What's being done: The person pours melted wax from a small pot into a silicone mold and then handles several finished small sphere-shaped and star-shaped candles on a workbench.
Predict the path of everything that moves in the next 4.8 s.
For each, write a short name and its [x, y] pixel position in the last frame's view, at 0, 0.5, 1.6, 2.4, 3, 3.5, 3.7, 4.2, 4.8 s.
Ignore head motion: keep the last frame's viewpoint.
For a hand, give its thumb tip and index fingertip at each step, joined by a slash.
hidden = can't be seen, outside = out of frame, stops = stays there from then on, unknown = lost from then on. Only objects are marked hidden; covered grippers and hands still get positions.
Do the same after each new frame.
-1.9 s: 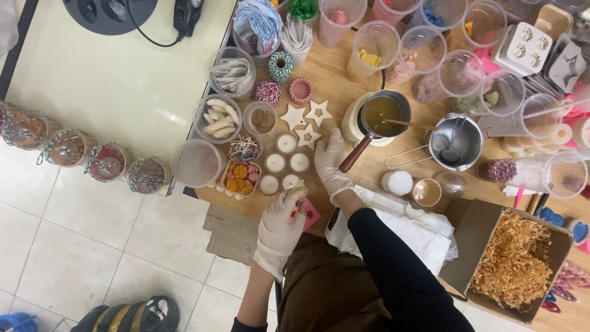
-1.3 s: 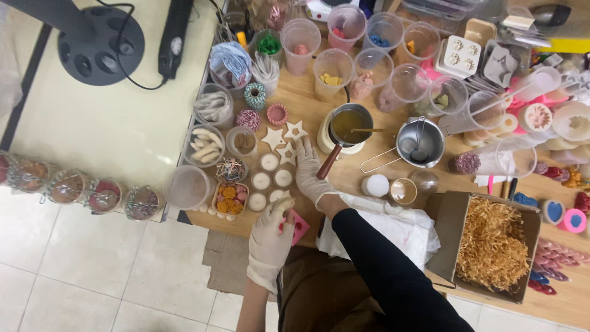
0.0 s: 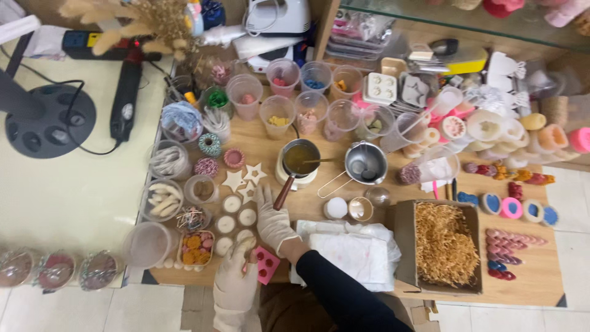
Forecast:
wooden stirring stick: [315, 160] [315, 160] [316, 146] [317, 149] [315, 145] [320, 149] [314, 146] [309, 148] [316, 149]
left hand: [254, 255]/[251, 237] [282, 203]/[253, 180] [292, 181]/[280, 173] [291, 178]/[279, 173] [290, 177]/[278, 173] [292, 182]/[277, 175] [292, 185]/[274, 174] [294, 197]/[273, 173] [299, 208]/[274, 181]
right hand: [266, 210]/[260, 187] [325, 187]/[331, 178] [322, 141]/[317, 142] [323, 144]/[320, 147] [322, 143]/[318, 143] [325, 142]/[324, 145] [322, 145]/[319, 145] [320, 145]/[317, 144] [326, 144]/[321, 143]

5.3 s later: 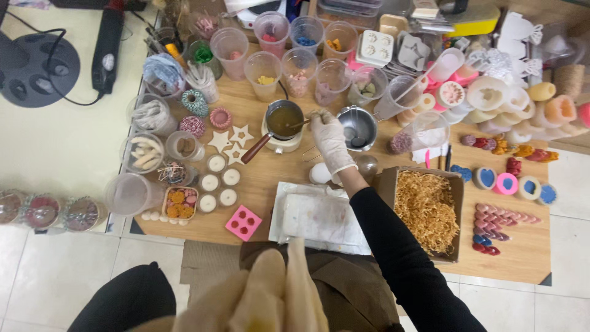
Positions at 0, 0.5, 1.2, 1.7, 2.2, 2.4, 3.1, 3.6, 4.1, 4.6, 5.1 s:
pink square silicone mold: [243, 223] [243, 223] [240, 217] [239, 219] [235, 222] [234, 222] [221, 227] [220, 223] [219, 222] [210, 226] [203, 219]
left hand: [341, 317]/[295, 253] [151, 318]/[154, 284] [211, 238]/[216, 233] [218, 236]/[223, 227] [223, 234]/[227, 225] [220, 233]/[226, 225] [200, 232]/[206, 230] [181, 241]/[190, 234] [170, 246]/[179, 238] [168, 242]/[170, 235] [168, 239]/[170, 232]
right hand: [313, 114]/[309, 116] [324, 143]/[325, 136] [250, 204]/[252, 202] [263, 211]/[262, 208] [250, 206]/[246, 202] [254, 205]/[251, 202] [244, 214]/[234, 209] [239, 215]/[234, 212] [241, 214]/[237, 210] [234, 222]/[229, 213] [228, 222]/[222, 215]

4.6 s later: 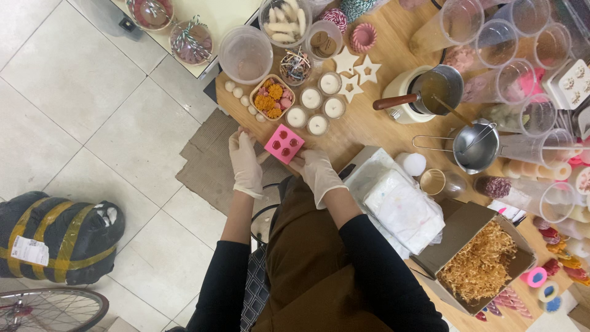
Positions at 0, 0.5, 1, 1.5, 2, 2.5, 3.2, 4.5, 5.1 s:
pink square silicone mold: [285, 145] [298, 133] stops
small round wooden cup: [432, 182] [432, 182] [432, 182] [432, 182] hidden hidden hidden [437, 209] [443, 217]
left hand: [245, 134]/[244, 127] [243, 131]/[244, 124] [241, 125]/[235, 120] [381, 163]/[380, 144] [427, 211]/[427, 197] [389, 197]/[390, 182] [378, 217]/[379, 201] [400, 187]/[421, 176] [408, 217]/[445, 186]
right hand: [300, 154]/[298, 143] [297, 152]/[294, 141] [303, 155]/[312, 147] [399, 201]/[387, 185] [426, 169]/[463, 158] [427, 172]/[442, 166] [423, 177]/[432, 181] [427, 203]/[463, 216] [486, 226]/[508, 220]

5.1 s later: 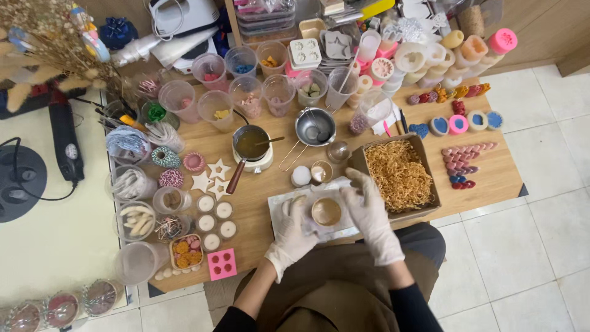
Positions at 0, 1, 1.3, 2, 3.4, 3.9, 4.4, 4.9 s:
white round disc: [301, 175] [299, 177] [333, 186] [320, 213] [328, 212] stops
clump of shredded brown paper: hidden hidden hidden hidden hidden [400, 165] [410, 167] [433, 149]
left hand: [317, 232]/[304, 196] [332, 234]/[305, 194] [327, 230]/[305, 194] [317, 233]/[309, 200] [322, 207]/[311, 176] [355, 214]/[353, 182] [416, 191]/[406, 141] [390, 175]/[389, 166]
right hand: [344, 190]/[350, 171] [301, 171]/[305, 160] [333, 197]/[339, 178] [314, 240]/[314, 220] [407, 163]/[405, 159] [401, 170]/[400, 164] [415, 166]/[412, 160] [443, 142]/[441, 132]

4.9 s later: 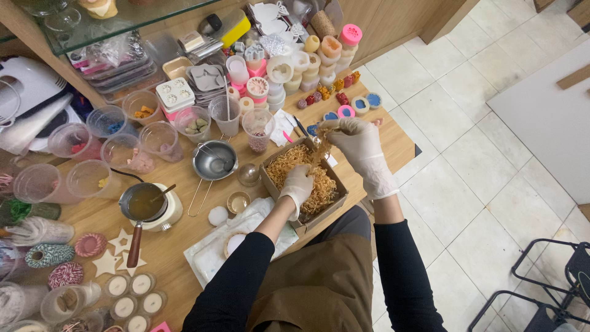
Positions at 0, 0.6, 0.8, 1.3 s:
clump of shredded brown paper: [322, 144] [344, 88] [328, 120] [258, 198]
left hand: [313, 174]/[310, 164] [314, 183]/[318, 167] [304, 185]/[318, 170] [244, 249]/[228, 204]
right hand: [326, 135]/[322, 127] [361, 82]/[365, 60] [341, 111]/[340, 99] [266, 194]/[263, 184]

